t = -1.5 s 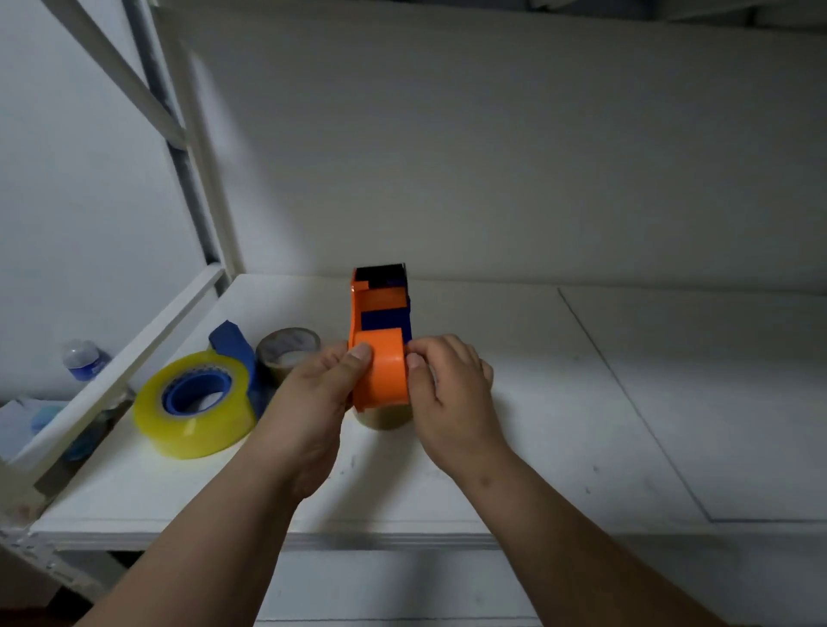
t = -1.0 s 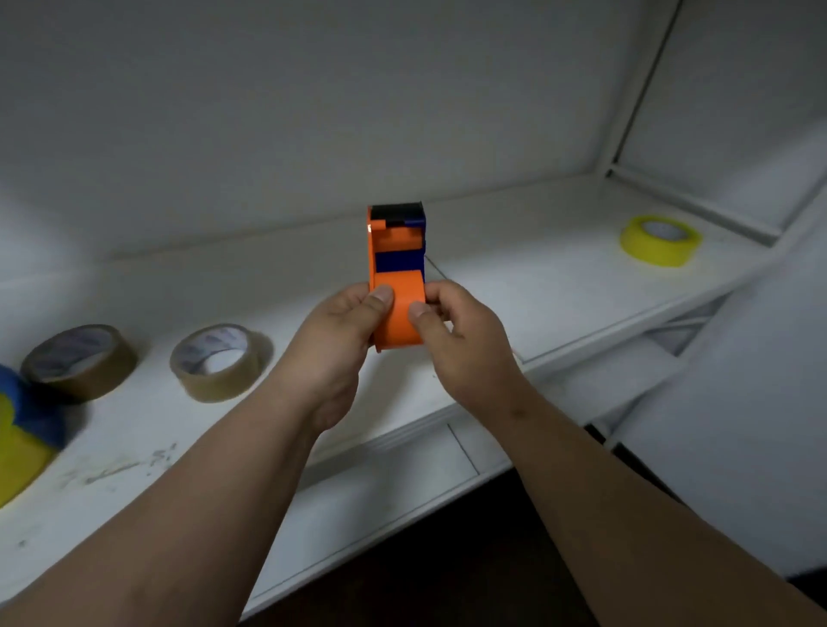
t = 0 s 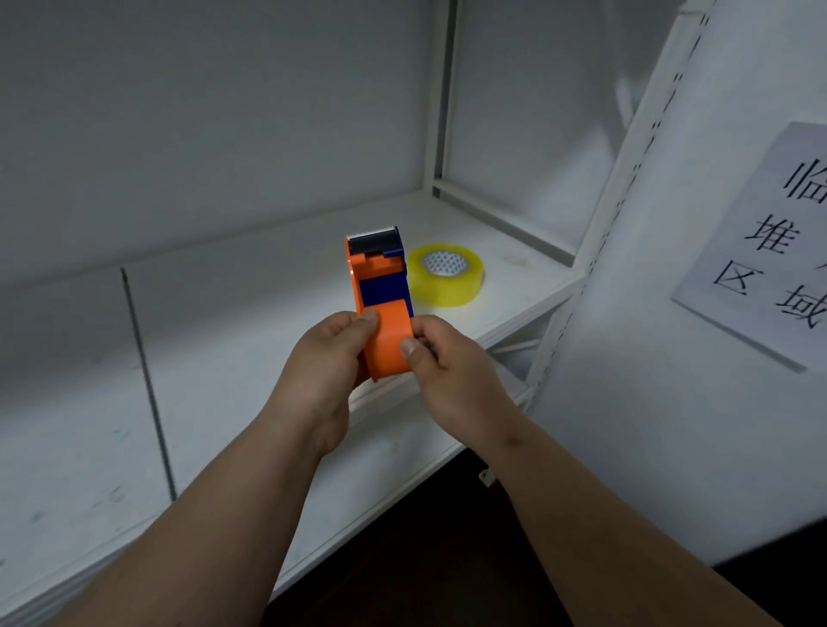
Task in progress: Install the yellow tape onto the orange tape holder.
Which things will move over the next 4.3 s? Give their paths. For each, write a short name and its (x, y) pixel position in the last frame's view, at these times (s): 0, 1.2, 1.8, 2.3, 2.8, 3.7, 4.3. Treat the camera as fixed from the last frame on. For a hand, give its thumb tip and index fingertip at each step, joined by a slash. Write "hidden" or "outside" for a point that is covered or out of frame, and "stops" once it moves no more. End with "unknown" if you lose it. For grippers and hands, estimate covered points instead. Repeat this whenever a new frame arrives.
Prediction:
orange and blue tape dispenser: (381, 301) (372, 220) (232, 268) outside outside outside hidden
yellow tape roll: (445, 273) (441, 248) (342, 264) (142, 312) outside hidden hidden
left hand: (369, 314)/(387, 324) (372, 229)/(381, 224) (232, 277)/(238, 271) outside outside unknown
right hand: (404, 337)/(396, 337) (434, 258)/(437, 256) (335, 261)/(330, 267) (125, 308)/(124, 306) outside unknown

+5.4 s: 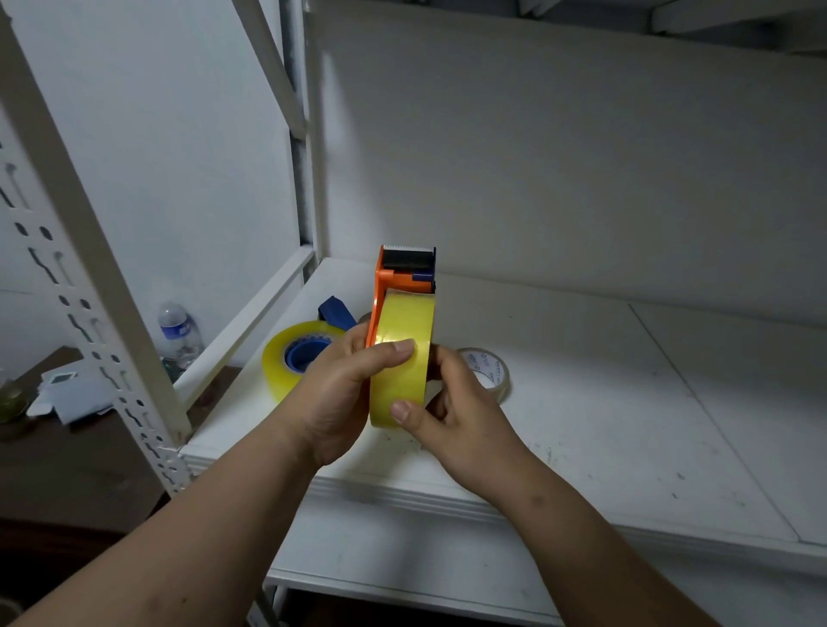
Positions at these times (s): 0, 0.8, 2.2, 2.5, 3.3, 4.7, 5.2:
orange and blue tape dispenser: (397, 283) (351, 288) (385, 335) (378, 333) (367, 333) (355, 325) (362, 325)
yellow tape roll: (402, 359) (344, 365) (377, 411) (372, 409) (369, 408) (360, 401) (363, 401)
left hand: (410, 347)/(423, 333) (356, 347)/(371, 348) (385, 388)/(389, 388) (387, 381)/(384, 386) (383, 379)/(355, 341) (373, 358)/(363, 334) (367, 364)/(366, 338)
right hand: (389, 401)/(404, 353) (327, 401)/(340, 340) (405, 358)/(406, 361) (398, 349)/(400, 353) (384, 348)/(389, 352) (376, 326)/(385, 339) (393, 322)/(399, 335)

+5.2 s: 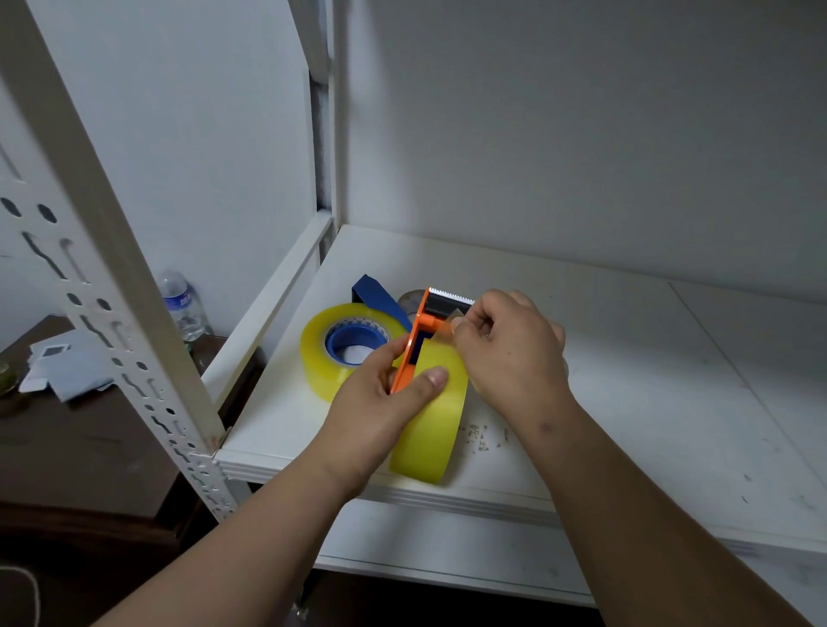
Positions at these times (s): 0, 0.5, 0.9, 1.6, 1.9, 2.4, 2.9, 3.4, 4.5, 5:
orange and blue tape dispenser: (432, 322) (433, 318) (428, 316) (436, 327) (437, 327) (450, 327) (444, 328) (439, 327) (454, 328) (454, 328)
yellow tape roll: (433, 410) (433, 406) (430, 405) (423, 405) (423, 405) (421, 405) (420, 406) (420, 407) (424, 409) (416, 413)
left hand: (444, 370)/(431, 334) (443, 355)/(431, 340) (439, 354)/(424, 343) (424, 342)/(427, 333) (424, 346)/(425, 330) (429, 333)/(436, 347) (427, 335)/(433, 354) (426, 335)/(433, 352) (432, 331)/(432, 355) (464, 334)/(427, 357)
right hand: (461, 316)/(472, 333) (470, 303)/(483, 322) (449, 291)/(462, 304) (445, 301)/(434, 300) (444, 300)/(438, 300) (460, 288)/(454, 290) (471, 307)/(448, 300) (458, 307)/(459, 311) (484, 314)/(488, 313) (486, 316)/(484, 317)

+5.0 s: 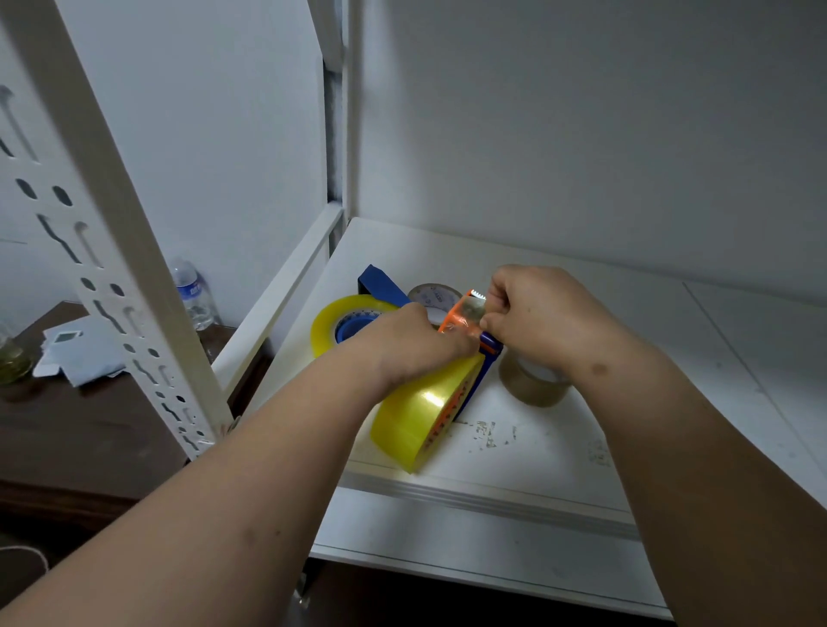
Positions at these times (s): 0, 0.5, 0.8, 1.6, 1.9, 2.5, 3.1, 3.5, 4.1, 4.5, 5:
orange and blue tape dispenser: (465, 323) (475, 316) (481, 324) (472, 316) (477, 321) (480, 321) (460, 321) (470, 327) (476, 327) (474, 329) (476, 338)
yellow tape roll: (425, 407) (432, 401) (434, 405) (436, 405) (439, 407) (446, 407) (431, 407) (435, 405) (438, 402) (438, 398) (445, 403)
left hand: (475, 329)/(437, 351) (490, 331)/(460, 341) (501, 332)/(466, 341) (482, 322)/(439, 341) (484, 326)/(449, 347) (476, 320)/(448, 347) (454, 322)/(425, 356) (455, 333)/(454, 351) (486, 332)/(449, 358) (466, 361)/(461, 353) (476, 336)/(466, 356)
right hand: (498, 311)/(496, 312) (507, 312)/(502, 307) (507, 327)/(511, 326) (491, 310)/(504, 316) (499, 326)/(513, 323) (505, 317)/(511, 318) (473, 296)/(485, 298) (478, 287)/(496, 293) (491, 259)/(511, 263) (486, 252)/(503, 256) (510, 221)/(527, 229)

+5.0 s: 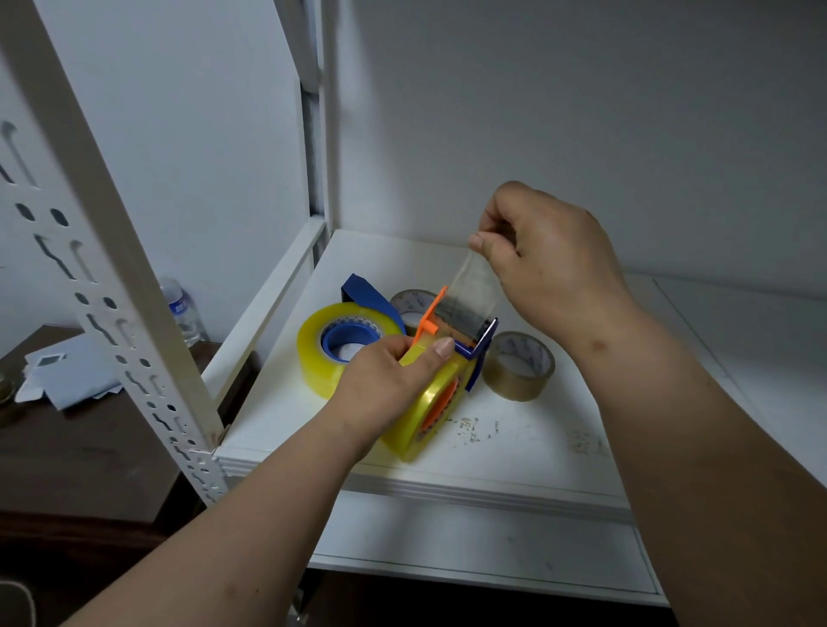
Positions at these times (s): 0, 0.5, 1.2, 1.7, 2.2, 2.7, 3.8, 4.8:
orange and blue tape dispenser: (452, 336) (450, 336) (433, 346) (425, 347) (423, 351) (415, 356) (418, 346) (440, 336)
yellow tape roll: (425, 398) (424, 401) (419, 407) (415, 410) (411, 411) (408, 415) (415, 411) (423, 402)
left hand: (452, 334)/(445, 354) (447, 357)/(439, 350) (427, 368)/(429, 356) (411, 383)/(421, 362) (405, 386)/(416, 362) (402, 389)/(416, 363) (422, 370)/(427, 360) (442, 354)/(432, 349)
right hand: (475, 226)/(491, 233) (477, 219)/(488, 228) (480, 242)/(488, 248) (455, 301)/(458, 309) (433, 319)/(432, 332) (441, 325)/(434, 334) (441, 318)/(412, 315) (476, 277)/(429, 311)

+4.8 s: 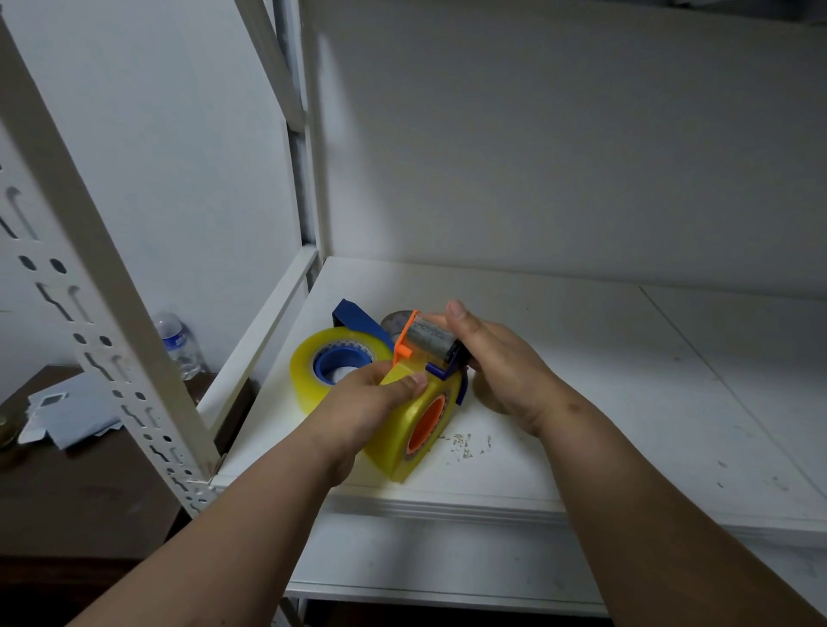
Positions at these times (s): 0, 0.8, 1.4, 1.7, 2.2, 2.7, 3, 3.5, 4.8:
orange and blue tape dispenser: (425, 354) (431, 352) (430, 378) (416, 384) (411, 384) (409, 352) (425, 363) (450, 375) (466, 324)
yellow tape roll: (412, 420) (413, 418) (414, 426) (410, 429) (408, 430) (424, 425) (443, 432) (473, 436) (471, 364)
left hand: (427, 372)/(420, 368) (427, 371)/(421, 368) (417, 410)/(430, 381) (411, 408)/(424, 378) (405, 410)/(418, 373) (394, 360)/(420, 367) (408, 362)/(435, 382) (441, 404)/(439, 402) (463, 374)/(454, 338)
right hand: (447, 297)/(410, 331) (473, 300)/(425, 330) (426, 342)/(413, 351) (435, 359)/(422, 353) (438, 360)/(422, 347) (437, 388)/(430, 364) (453, 408)/(462, 397) (482, 405)/(501, 403) (496, 342)/(508, 334)

